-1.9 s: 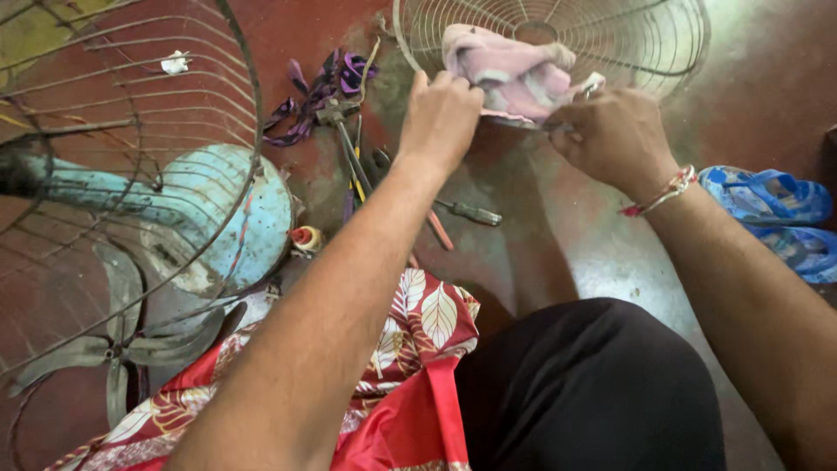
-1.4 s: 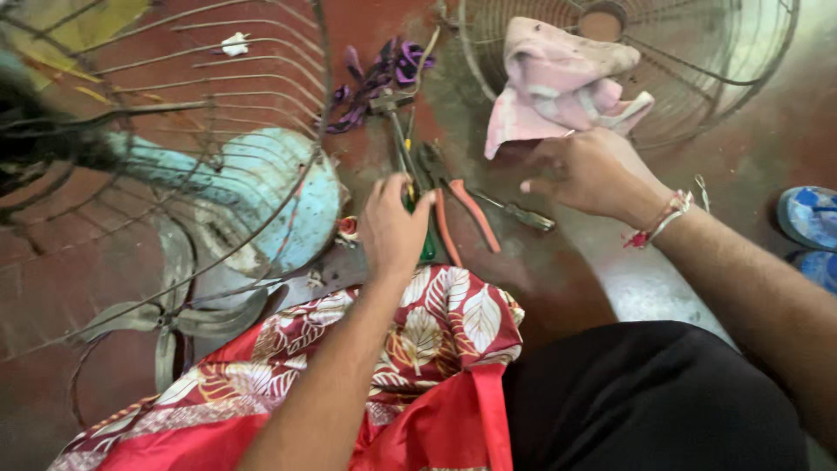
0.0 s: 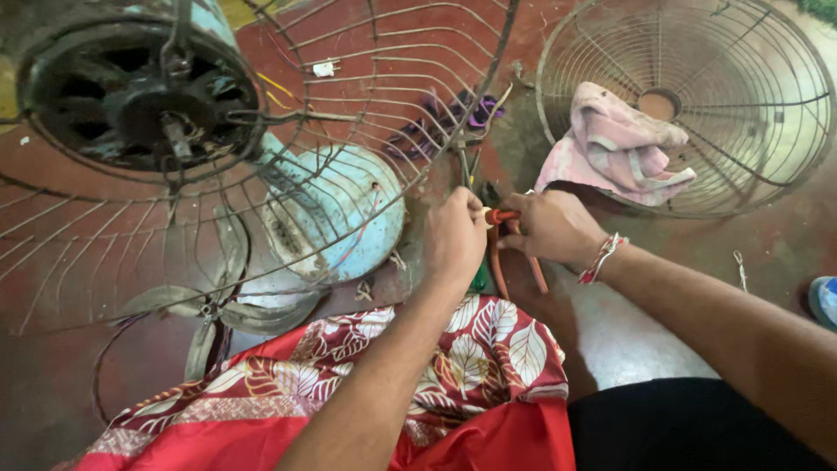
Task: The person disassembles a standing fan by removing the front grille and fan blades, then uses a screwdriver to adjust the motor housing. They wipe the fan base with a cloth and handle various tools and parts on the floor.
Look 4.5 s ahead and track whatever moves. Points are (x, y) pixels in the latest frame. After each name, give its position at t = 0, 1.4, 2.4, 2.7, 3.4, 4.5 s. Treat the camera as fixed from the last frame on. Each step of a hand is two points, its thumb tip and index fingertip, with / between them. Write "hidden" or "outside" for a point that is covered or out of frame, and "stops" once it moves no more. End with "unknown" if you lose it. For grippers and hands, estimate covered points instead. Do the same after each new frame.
small oil bottle with red cap: (492, 217) (535, 162) (514, 160) stops
orange-handled pliers: (513, 259) (468, 171) (454, 162) stops
green-handled screwdriver: (477, 268) (447, 150) (439, 176) stops
red leaf-patterned satin cloth: (366, 399) (366, 399) (366, 399) (366, 399) outside outside
left hand: (485, 217)/(478, 207) (466, 169)/(429, 136) (451, 268)/(443, 259) (405, 293)/(397, 288) (382, 363)/(382, 345) (353, 391)/(355, 379)
right hand: (502, 246)/(509, 217) (520, 174)/(542, 165) (485, 238)/(514, 232) (478, 258)/(490, 246) (423, 301)/(425, 283) (424, 251)/(433, 242)

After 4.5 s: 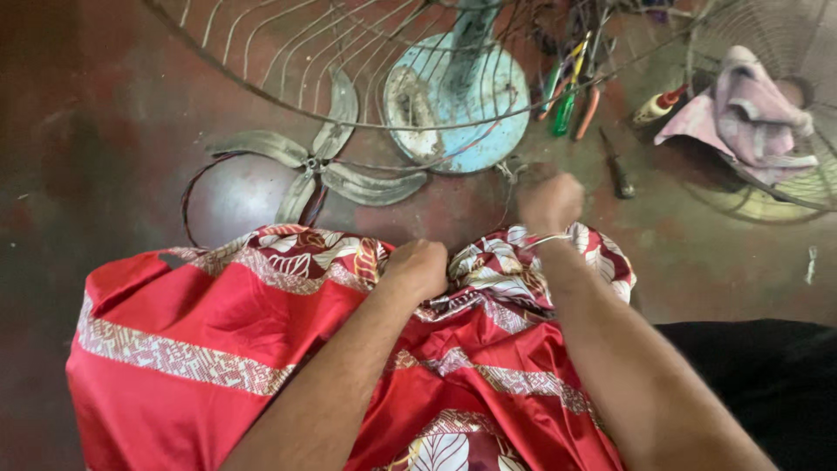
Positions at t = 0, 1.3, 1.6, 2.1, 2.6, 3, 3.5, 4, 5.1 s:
red leaf-patterned satin cloth: (379, 353) (389, 336) (389, 336) (389, 336) (389, 336) (389, 336) (389, 336) (389, 336) (387, 363)
small dark screws: hidden hidden hidden (518, 187) (508, 184) (492, 189) (475, 197) (460, 204) hidden
left hand: (434, 275)/(433, 267) (444, 227)/(432, 221) (443, 221)/(433, 216) (463, 213)/(459, 203) (472, 193)/(472, 187) (480, 194)/(479, 183) (480, 196)/(475, 192) (467, 213)/(460, 197) (420, 255)/(419, 250)
right hand: (527, 177)/(536, 172) (507, 171)/(514, 165) (529, 167)/(537, 169) (527, 184)/(512, 178) (532, 157)/(493, 165) (514, 167)/(481, 172) (509, 176)/(491, 181) (548, 186)/(552, 178) (492, 252)/(500, 248)

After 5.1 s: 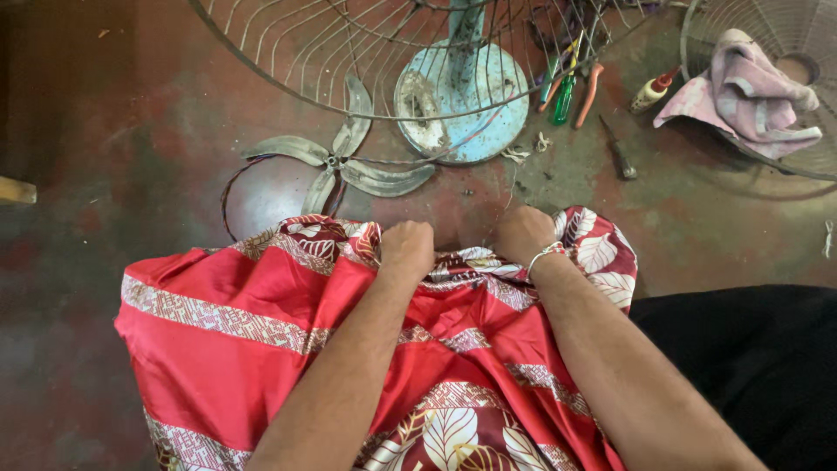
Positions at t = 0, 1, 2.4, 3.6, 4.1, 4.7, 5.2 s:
grey four-blade fan propeller: (332, 162) (341, 159) (282, 144) stops
red leaf-patterned satin cloth: (392, 347) (408, 334) (400, 342) (402, 344) (410, 339) (420, 350) (437, 334)
left hand: (424, 249)/(424, 245) (355, 162)/(355, 159) (441, 257)/(431, 255) (539, 279)/(532, 289) (548, 298)/(555, 277) (478, 265)/(433, 279) (556, 275)/(550, 247)
right hand: (494, 243)/(503, 239) (482, 215)/(492, 211) (467, 253)/(478, 253) (574, 275)/(586, 269) (535, 252)/(523, 226) (538, 258)/(554, 257) (596, 247)/(570, 240)

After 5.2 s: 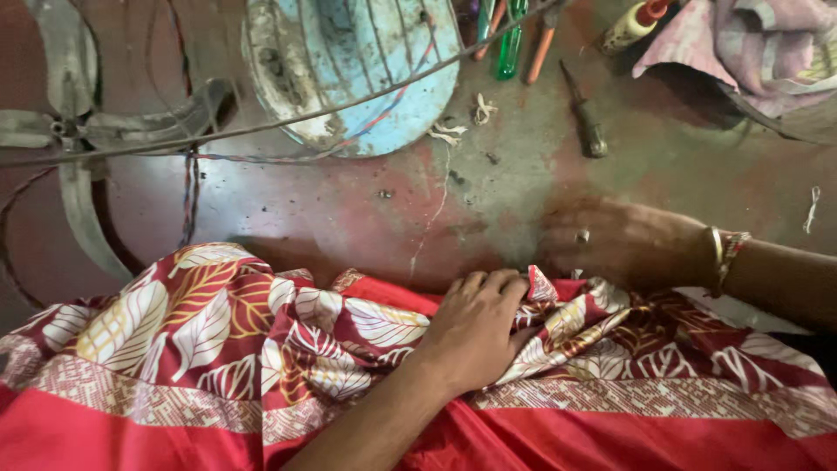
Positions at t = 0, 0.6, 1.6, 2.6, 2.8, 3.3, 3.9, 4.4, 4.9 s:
red leaf-patterned satin cloth: (379, 386) (342, 405) (330, 403) (458, 437) stops
left hand: (534, 330)/(523, 282) (419, 304)/(395, 308) (345, 355)/(303, 317) (374, 281)/(356, 209) (403, 285)/(390, 215) (424, 360)/(400, 295) (474, 455)/(449, 407) (476, 373)/(449, 320) (464, 352)/(443, 310)
right hand: (586, 271)/(550, 261) (586, 282)/(534, 268) (278, 304)/(235, 277) (408, 282)/(404, 212) (444, 252)/(471, 183) (528, 270)/(559, 226) (715, 250)/(658, 246) (719, 290)/(669, 273) (663, 269)/(614, 252)

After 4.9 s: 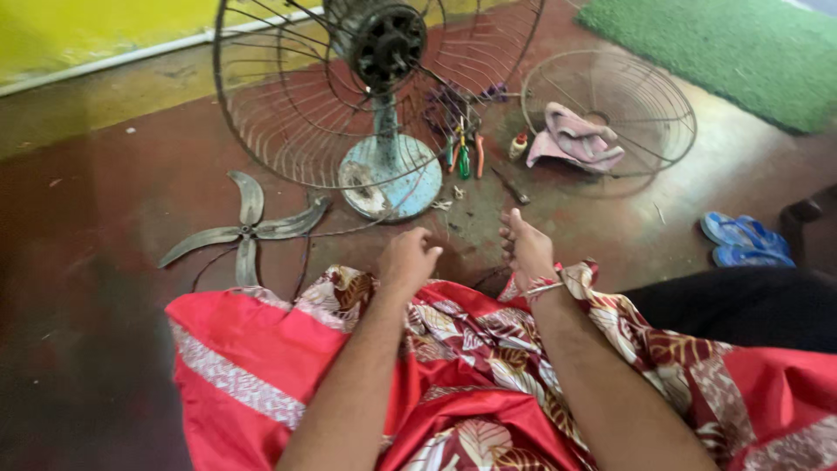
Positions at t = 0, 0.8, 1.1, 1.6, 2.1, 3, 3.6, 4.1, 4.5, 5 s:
red leaf-patterned satin cloth: (458, 386) (458, 386) (458, 386) (471, 343) (461, 310) (461, 310) (461, 310) (461, 310) (461, 310) (464, 344)
left hand: (438, 252)/(427, 238) (490, 260)/(483, 242) (491, 270)/(488, 242) (529, 287)/(515, 277) (489, 239)/(487, 235) (481, 254)/(489, 213) (486, 259)/(497, 213) (486, 253)/(491, 217) (477, 241)/(479, 218) (462, 244)/(457, 224)
right hand: (518, 215)/(503, 220) (587, 231)/(594, 229) (573, 251)/(580, 242) (537, 247)/(542, 243) (494, 244)/(480, 225) (518, 217)/(529, 186) (512, 221)/(514, 186) (507, 222)/(521, 184) (507, 227)/(517, 189) (497, 245)/(508, 248)

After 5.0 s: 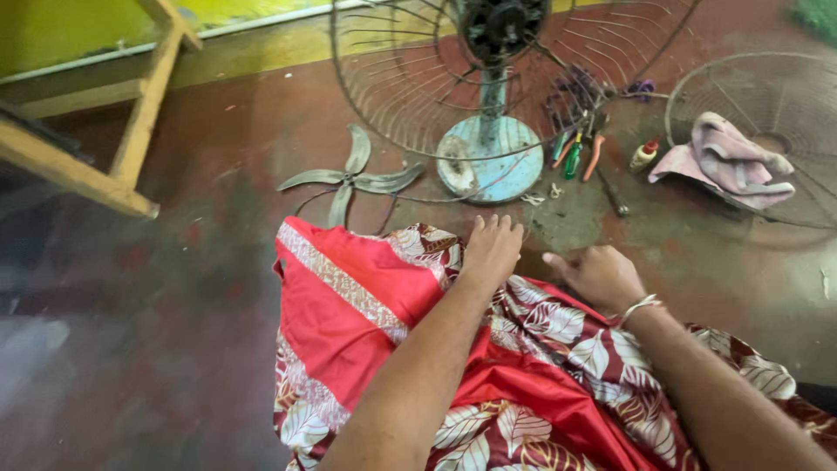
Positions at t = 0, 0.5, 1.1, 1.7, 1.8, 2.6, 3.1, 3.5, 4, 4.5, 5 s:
red leaf-patterned satin cloth: (490, 360) (492, 380) (510, 411) (478, 383) (472, 370) (481, 335) (467, 325) (458, 336) (463, 339) (448, 356) (418, 307)
left hand: (515, 255)/(514, 233) (490, 268)/(482, 248) (488, 270)/(477, 241) (490, 257)/(476, 230) (489, 254)/(476, 228) (501, 250)/(498, 232) (472, 224)/(472, 219) (485, 289)/(486, 288) (500, 343)/(501, 347) (488, 336)/(480, 328) (468, 281)/(472, 280)
right hand: (551, 265)/(567, 270) (667, 301)/(671, 292) (556, 268)/(578, 245) (586, 268)/(598, 257) (611, 262)/(620, 252) (553, 239)/(560, 231) (527, 228)/(532, 225) (499, 230)/(506, 228) (479, 265)/(477, 251) (482, 270)/(489, 272) (415, 276)/(401, 271)

